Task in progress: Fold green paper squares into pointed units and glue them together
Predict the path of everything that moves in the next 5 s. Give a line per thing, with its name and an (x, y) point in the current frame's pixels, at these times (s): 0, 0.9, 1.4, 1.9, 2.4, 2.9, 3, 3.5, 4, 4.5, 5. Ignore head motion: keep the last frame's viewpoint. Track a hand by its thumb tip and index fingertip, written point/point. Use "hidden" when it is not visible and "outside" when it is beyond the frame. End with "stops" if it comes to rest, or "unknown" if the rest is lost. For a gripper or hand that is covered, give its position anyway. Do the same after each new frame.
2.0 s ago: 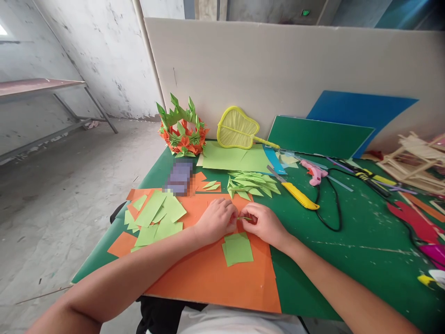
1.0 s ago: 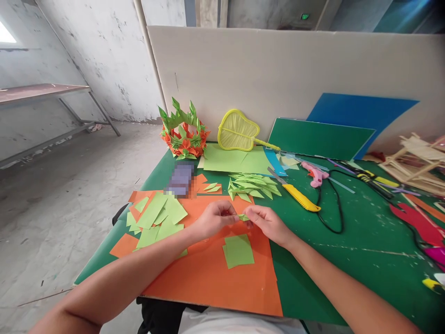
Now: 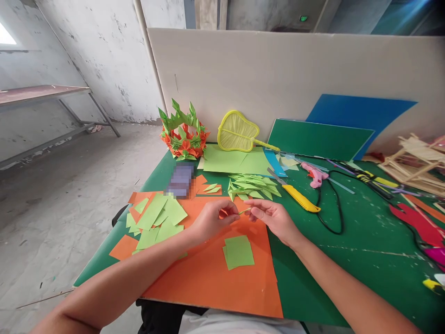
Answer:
folded green paper unit: (244, 212) (245, 213) (245, 214) (216, 187) stops
folded green paper unit: (211, 186) (211, 186) (211, 186) hidden hidden hidden (208, 184) (215, 182) (241, 212) (242, 216) (242, 220)
left hand: (238, 215)/(236, 217) (246, 218)/(242, 220) (244, 218)/(241, 219) (212, 190)/(214, 191) (207, 190)/(216, 187) (208, 188)/(213, 187) (207, 187)/(213, 188) (212, 183)/(213, 181) (238, 214)/(240, 212) (242, 218)/(239, 221) (245, 219)/(239, 221)
right hand: (251, 209)/(244, 203) (251, 212)/(253, 216) (251, 209)/(251, 212) (243, 254)/(232, 230) (240, 250)/(237, 244) (241, 248)/(233, 241) (240, 248)/(234, 242) (241, 227)/(238, 222) (243, 216)/(243, 217) (245, 218)/(247, 221) (244, 220)/(245, 224)

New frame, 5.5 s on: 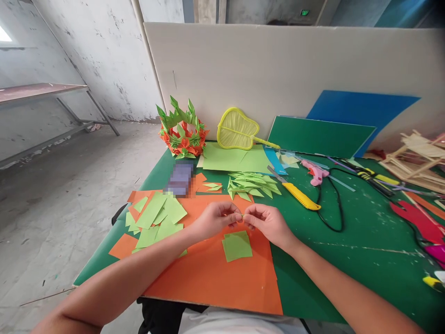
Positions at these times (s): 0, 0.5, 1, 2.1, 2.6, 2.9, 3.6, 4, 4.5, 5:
folded green paper unit: (242, 218) (245, 221) (219, 187) stops
folded green paper unit: (214, 188) (214, 188) hidden hidden hidden (210, 187) (244, 210) (245, 210) (245, 217) (246, 219)
left hand: (246, 215)/(240, 220) (244, 221)/(243, 225) (216, 188)/(219, 190) (224, 198)/(223, 198) (208, 185)/(211, 186) (210, 186)/(212, 188) (242, 211)/(242, 213) (242, 213)/(239, 218) (242, 217)/(241, 221) (244, 219)/(244, 221)
right hand: (244, 215)/(245, 221) (248, 224)/(249, 226) (239, 244)/(234, 215) (239, 246)/(230, 230) (238, 244)/(230, 230) (238, 243)/(230, 230) (244, 213)/(242, 214) (244, 215)/(243, 215) (245, 213)/(246, 217) (249, 214)/(249, 218)

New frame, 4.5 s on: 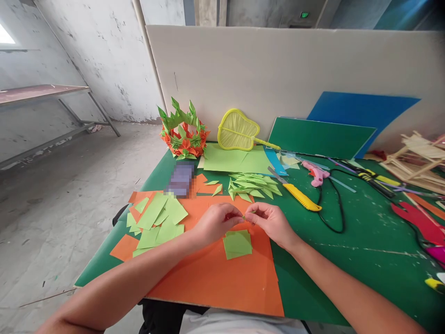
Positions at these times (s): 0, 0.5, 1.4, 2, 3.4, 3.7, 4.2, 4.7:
folded green paper unit: (212, 183) (212, 183) (212, 183) hidden (235, 202) (225, 190) (246, 206) (247, 208)
folded green paper unit: (245, 218) (247, 219) (245, 219) (215, 183) (212, 180) stops
left hand: (242, 218)/(241, 222) (245, 220)/(244, 222) (245, 221)/(243, 225) (211, 187)/(212, 189) (238, 205)/(234, 209) (228, 196)/(224, 194) (244, 212)/(239, 214) (244, 214)/(238, 216)
right hand: (246, 214)/(247, 218) (249, 215)/(250, 219) (246, 212)/(247, 218) (245, 212)/(240, 200) (247, 207)/(243, 202) (238, 226)/(235, 221) (245, 210)/(246, 215) (246, 210)/(247, 216)

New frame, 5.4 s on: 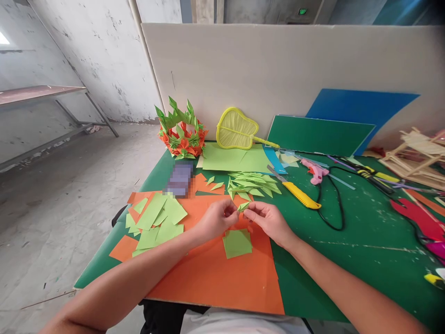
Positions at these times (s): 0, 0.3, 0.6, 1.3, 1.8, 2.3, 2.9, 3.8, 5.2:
folded green paper unit: (243, 208) (245, 207) (245, 208) (244, 210) (211, 182) (214, 184) stops
green paper square: (238, 242) (238, 242) (238, 242) (238, 242) (238, 242) (241, 231) (240, 208) (241, 217) (233, 214)
left hand: (238, 215)/(234, 217) (242, 214)/(238, 217) (241, 212)/(234, 214) (240, 215)/(236, 219) (210, 184)/(214, 185) (229, 200)/(227, 202) (234, 210)/(234, 201) (242, 219)/(241, 215) (229, 213)/(232, 218)
right hand: (244, 211)/(243, 216) (245, 211)/(249, 218) (245, 211)/(243, 216) (245, 210)/(244, 209) (239, 248)/(235, 232) (240, 236)/(234, 224) (242, 218)/(243, 211) (244, 213)/(245, 208) (241, 220)/(232, 219)

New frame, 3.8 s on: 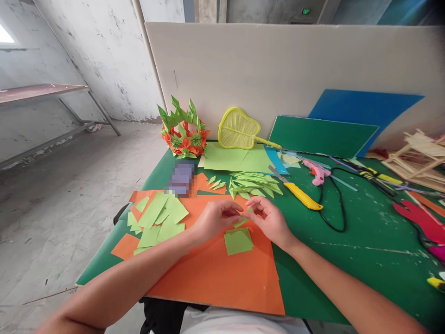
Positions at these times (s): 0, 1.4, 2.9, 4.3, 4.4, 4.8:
green paper square: (242, 217) (234, 214) (234, 213) (238, 220) stops
left hand: (243, 219)/(242, 215) (230, 213)/(233, 218) (228, 214)/(230, 222) (236, 215)/(236, 213) (238, 217)/(236, 212) (241, 220)/(240, 209)
right hand: (245, 212)/(247, 208) (243, 220)/(233, 219) (241, 225)/(232, 221) (245, 217)/(238, 212) (247, 216)/(242, 219) (248, 214)/(244, 220)

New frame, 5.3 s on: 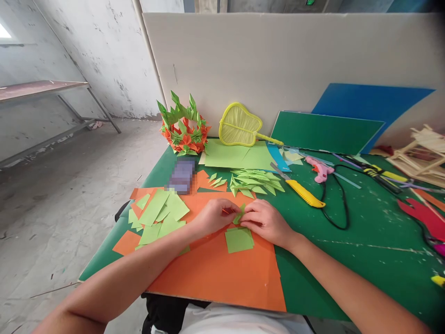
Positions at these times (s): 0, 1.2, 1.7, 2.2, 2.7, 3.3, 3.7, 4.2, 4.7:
green paper square: (239, 215) (239, 213) (240, 214) (240, 214) (245, 218) (248, 221) stops
left hand: (235, 214)/(240, 214) (237, 222)/(238, 217) (232, 220)/(238, 216) (234, 221)/(239, 217) (236, 223)/(243, 227) stops
right hand: (242, 223)/(240, 224) (242, 221)/(239, 223) (245, 225)/(239, 226) (245, 226)/(240, 227) (249, 215)/(238, 205) (247, 212)/(240, 208) (248, 214)/(239, 210) (247, 215)/(241, 213) (249, 215)/(244, 219)

